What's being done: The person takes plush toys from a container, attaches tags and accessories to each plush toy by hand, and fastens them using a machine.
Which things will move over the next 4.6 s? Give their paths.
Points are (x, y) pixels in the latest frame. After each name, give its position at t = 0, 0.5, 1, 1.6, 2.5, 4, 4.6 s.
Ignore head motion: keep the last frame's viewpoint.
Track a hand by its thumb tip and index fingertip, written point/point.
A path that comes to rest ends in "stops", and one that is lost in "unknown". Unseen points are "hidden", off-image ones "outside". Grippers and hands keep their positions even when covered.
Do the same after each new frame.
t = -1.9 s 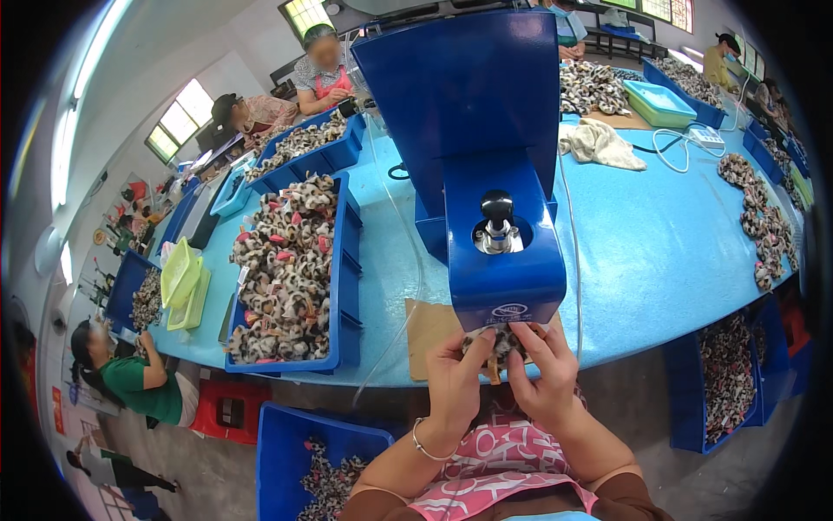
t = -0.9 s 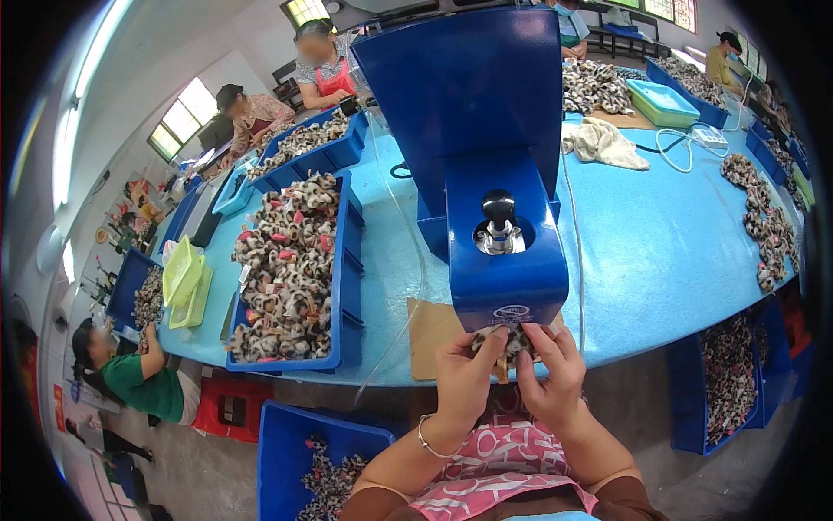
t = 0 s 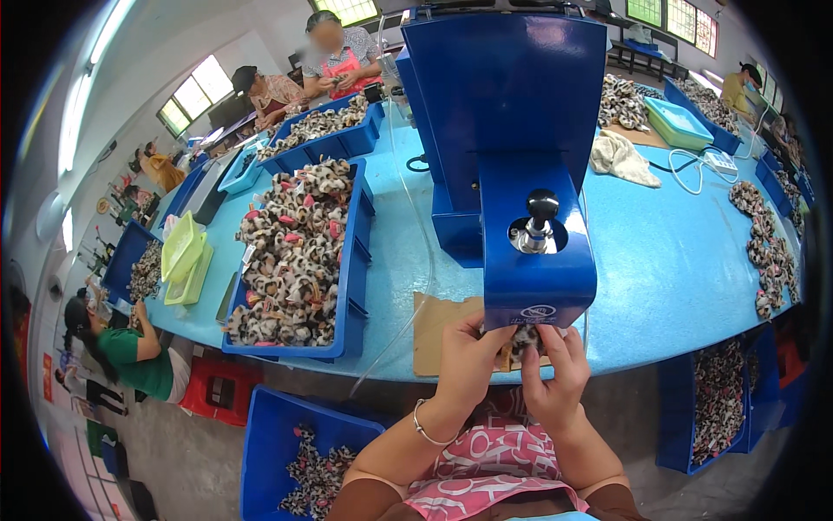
leopard-print plush toy with pink tag: (523, 341) (514, 341) (513, 345) (553, 365) (720, 340) hidden hidden
left hand: (512, 317)/(516, 313) (499, 320)/(508, 312) (497, 328)/(503, 327) (538, 373)/(545, 359) (716, 346)/(713, 335) (692, 347)/(699, 303) (565, 437)/(569, 413)
right hand: (532, 348)/(539, 323) (524, 348)/(532, 321) (519, 356)/(540, 329) (557, 379)/(578, 356) (718, 358)/(726, 346) (725, 276)/(732, 265) (645, 380)/(649, 369)

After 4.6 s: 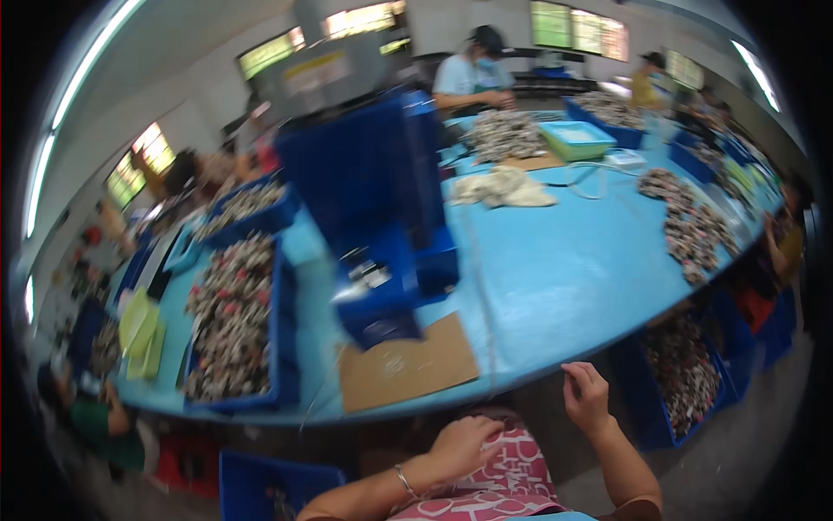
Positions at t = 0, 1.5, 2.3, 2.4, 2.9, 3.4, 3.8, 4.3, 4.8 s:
leopard-print plush toy with pink tag: hidden (424, 430) (420, 440) (409, 451) (434, 466) hidden hidden hidden (442, 451)
left hand: (501, 446)/(501, 425) (397, 424)/(412, 421) (382, 438)/(351, 414) (411, 448)/(382, 406) (428, 467)/(433, 451) (470, 420)/(466, 418) (471, 422)/(465, 419) (465, 429)/(459, 425) (453, 445)/(446, 439)
right hand: (569, 377)/(569, 366) (444, 451)/(450, 449) (435, 435)/(447, 444) (427, 449)/(442, 455) (446, 449)/(448, 452) (461, 420)/(453, 431) (454, 421)/(447, 430) (447, 425)/(441, 432) (437, 428)/(438, 440)

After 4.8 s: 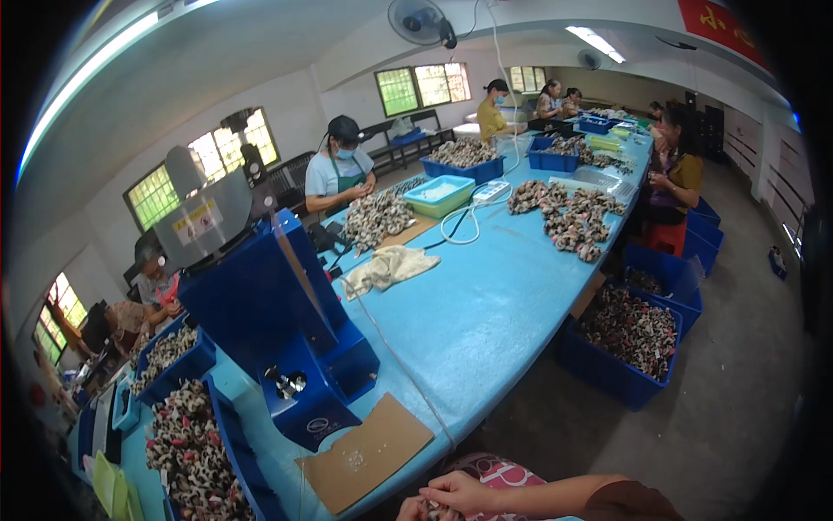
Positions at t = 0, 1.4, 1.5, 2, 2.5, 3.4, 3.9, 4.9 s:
leopard-print plush toy with pink tag: (439, 511) (427, 515) (424, 510) (420, 510) outside (431, 500) (413, 517) (426, 492)
left hand: (444, 501)/(435, 500) (418, 519)/(420, 509) (429, 519)/(424, 508) (430, 516)/(418, 520) (423, 520)/outside (429, 498)/(428, 492) (413, 512)/(412, 508) (428, 495)/(420, 481)
right hand: (422, 495)/(431, 504) (417, 485)/(421, 498) (419, 481)/(422, 496) (418, 487)/(420, 502) (416, 496)/(429, 505) (467, 471)/(459, 461) (404, 502)/(399, 503) (458, 475)/(447, 463)

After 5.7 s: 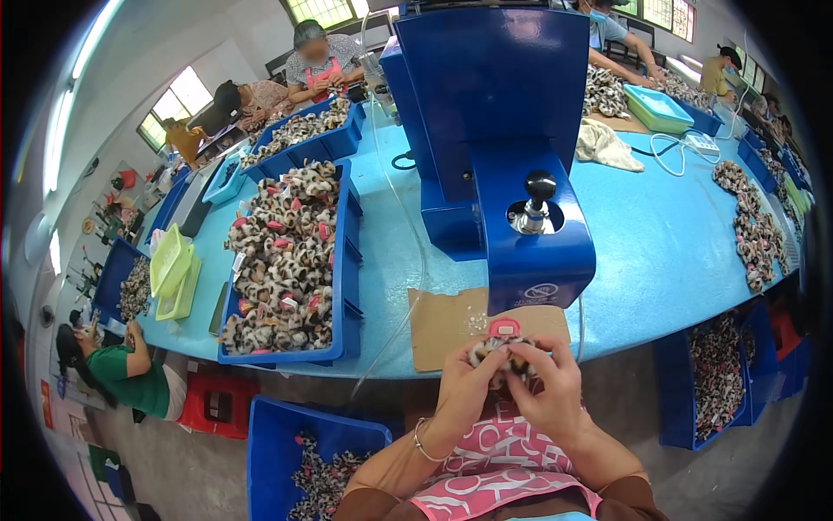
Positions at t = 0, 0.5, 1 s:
leopard-print plush toy with pink tag: (505, 357) (515, 344) (511, 341)
left hand: (503, 349)/(508, 343) (502, 327)/(510, 329) (501, 321)/(508, 315)
right hand: (517, 372)/(517, 344) (536, 346)/(532, 324) (536, 342)/(531, 318)

